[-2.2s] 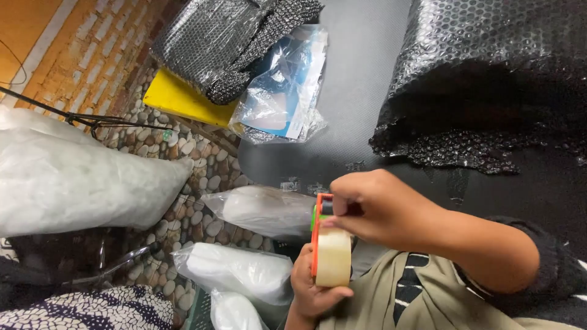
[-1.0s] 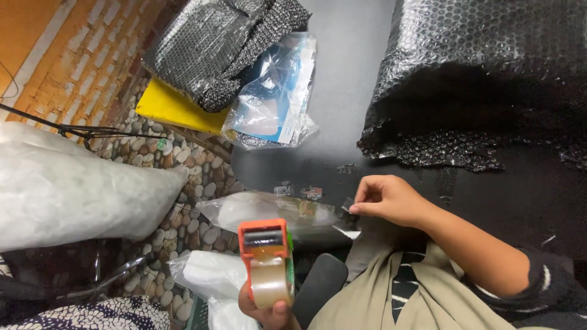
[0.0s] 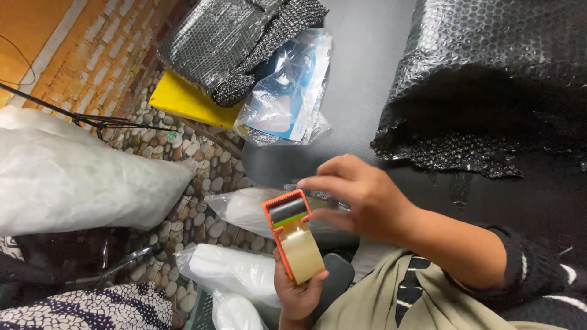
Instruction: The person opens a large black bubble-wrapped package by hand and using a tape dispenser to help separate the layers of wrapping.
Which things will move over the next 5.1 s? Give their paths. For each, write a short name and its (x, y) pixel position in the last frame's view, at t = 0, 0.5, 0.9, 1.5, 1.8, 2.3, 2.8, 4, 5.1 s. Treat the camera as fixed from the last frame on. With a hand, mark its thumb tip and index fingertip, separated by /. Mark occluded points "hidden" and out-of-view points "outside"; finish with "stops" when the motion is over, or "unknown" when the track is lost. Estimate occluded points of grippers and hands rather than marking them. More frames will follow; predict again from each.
orange tape dispenser with tape roll: (294, 238) (303, 238) (339, 246) (367, 268) (366, 268) (354, 262) (297, 251) (313, 239) (326, 249)
strip of clear tape: hidden hidden hidden (418, 220) (404, 212) (382, 222) (383, 227) hidden hidden
left hand: (326, 272)/(294, 245) (335, 270)/(302, 255) (357, 295)/(333, 269) (382, 327)/(364, 272) (359, 318)/(351, 291) (357, 305)/(338, 288) (309, 289)/(294, 280) (337, 273)/(315, 252) (344, 308)/(317, 261)
right hand: (309, 215)/(304, 183) (311, 211)/(312, 217) (354, 239)/(366, 233) (426, 210)/(454, 213) (398, 197)/(435, 195) (370, 212)/(395, 213) (382, 218)/(397, 215) (321, 211)/(329, 213) (326, 225)/(351, 227)

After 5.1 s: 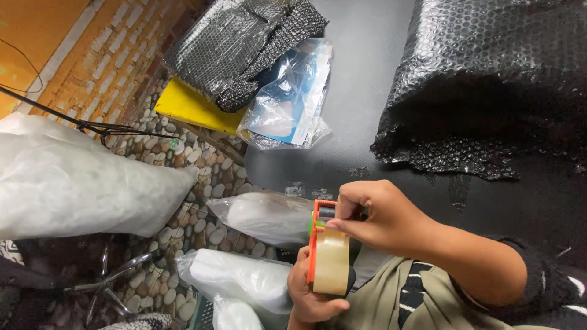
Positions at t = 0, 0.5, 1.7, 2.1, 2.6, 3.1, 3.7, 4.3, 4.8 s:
orange tape dispenser with tape roll: (328, 249) (319, 253) (333, 249) (335, 245) (334, 249) (329, 249) (278, 253) (303, 238) (313, 241)
strip of clear tape: hidden (344, 189) hidden (344, 186) (348, 192) (345, 208) (406, 232) (411, 225) (411, 225)
left hand: (347, 307)/(319, 261) (316, 295)/(312, 270) (326, 280)/(327, 263) (324, 282)/(326, 250) (330, 280)/(328, 264) (331, 283)/(312, 283) (289, 289)/(275, 281) (319, 280)/(302, 267) (334, 277)/(316, 258)
right hand: (328, 224)/(353, 226) (342, 176)/(369, 175) (327, 252)/(364, 249) (337, 194)/(366, 189) (340, 181)/(365, 179) (334, 200)/(359, 198) (404, 225)/(422, 225) (410, 204)/(439, 201) (318, 216)/(321, 210)

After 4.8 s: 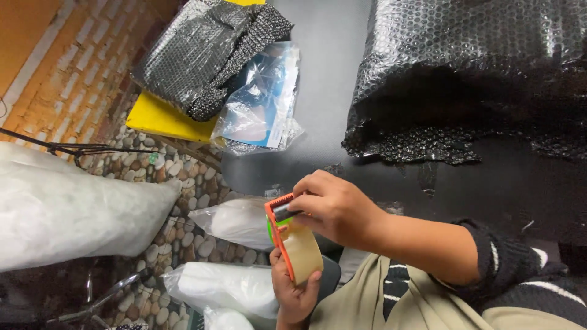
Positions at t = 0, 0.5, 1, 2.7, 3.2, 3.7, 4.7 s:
orange tape dispenser with tape roll: (293, 240) (298, 235) (310, 248) (252, 255) (259, 252) (285, 214) (339, 96)
left hand: (317, 274)/(298, 257) (318, 273)/(297, 253) (338, 299)/(305, 265) (252, 285)/(240, 290) (256, 255)/(250, 292) (300, 241)/(280, 236) (519, 125)/(525, 102)
right hand: (292, 215)/(295, 208) (311, 214)/(314, 223) (310, 226)/(334, 221) (414, 218)/(427, 215) (419, 207)/(445, 196) (562, 197)/(572, 197) (525, 143)/(533, 107)

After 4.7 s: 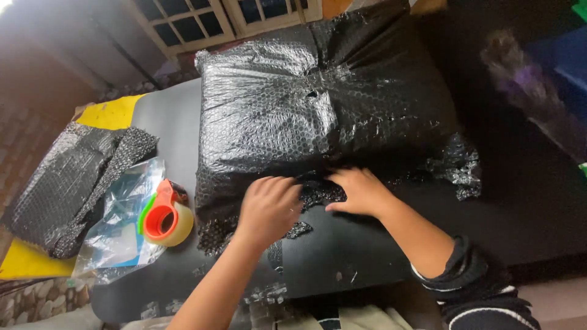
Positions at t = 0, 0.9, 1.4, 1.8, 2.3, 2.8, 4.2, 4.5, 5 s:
large black bubble-wrapped package: (326, 115) (322, 108) (325, 109) (325, 107) (324, 109) (322, 113) (292, 134) (292, 135) (324, 123)
strip of clear tape: (151, 312) (151, 312) (151, 312) (151, 312) (151, 312) (151, 312) (151, 312) (146, 315) (129, 287)
left hand: (303, 203)/(300, 186) (304, 179)/(307, 175) (302, 176)/(307, 172) (274, 185)/(275, 178) (245, 159)/(243, 155) (246, 158)/(232, 149) (147, 327)/(159, 322) outside (130, 310)/(125, 304)
right hand: (321, 211)/(325, 178) (328, 164)/(328, 166) (332, 173)/(323, 165) (339, 167)/(327, 160) (345, 155)/(337, 145) (331, 156)/(325, 140) (327, 152)/(318, 137) (328, 152)/(318, 138) (342, 155)/(328, 139)

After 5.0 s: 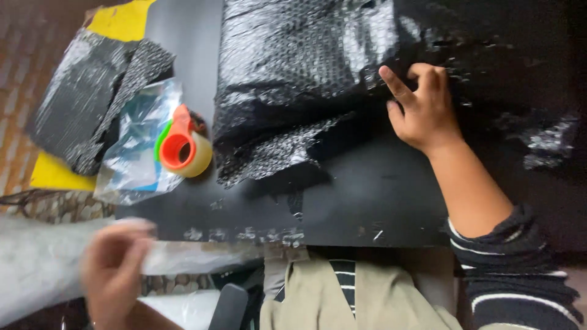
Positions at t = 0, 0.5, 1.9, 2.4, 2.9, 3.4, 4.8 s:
large black bubble-wrapped package: (376, 53) (406, 38) (410, 38) (414, 37) (418, 37) (423, 39) (413, 35)
strip of clear tape: (138, 226) (378, 139) (383, 113) (378, 111) (397, 111) (401, 97) (388, 88)
left hand: (145, 242)/(139, 236) (373, 149)/(376, 145) (389, 121)/(380, 105) (368, 123)/(366, 114) (387, 128)/(391, 125) (387, 106)/(392, 105) (389, 73)/(391, 70)
right hand: (393, 98)/(384, 73) (394, 128)/(399, 71) (390, 116)/(401, 119) (396, 115)/(394, 102) (409, 86)/(409, 84) (414, 83)/(415, 83) (400, 88)/(402, 74)

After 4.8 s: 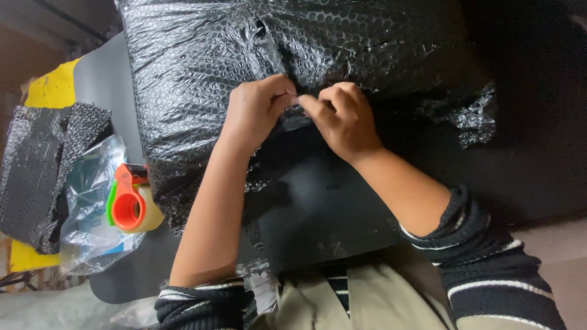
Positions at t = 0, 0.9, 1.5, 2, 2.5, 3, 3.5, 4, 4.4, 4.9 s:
large black bubble-wrapped package: (293, 60) (286, 64) (274, 102) (279, 84) (273, 87) (261, 78) (243, 96) (213, 125) (201, 122) (205, 122)
left hand: (293, 96)/(293, 93) (167, 140)/(139, 128) (187, 212)/(178, 193) (240, 227)/(235, 213) (247, 199)/(252, 178) (209, 182)/(191, 185) (191, 163)/(188, 152) (152, 188)/(135, 169) (154, 322)/(159, 322) (178, 303)/(180, 303)
right hand: (305, 110)/(301, 96) (295, 120)/(281, 104) (407, 132)/(402, 140) (283, 220)/(267, 179) (255, 212)/(272, 216) (191, 153)/(197, 156) (180, 153)/(184, 163) (186, 159)/(182, 156) stops

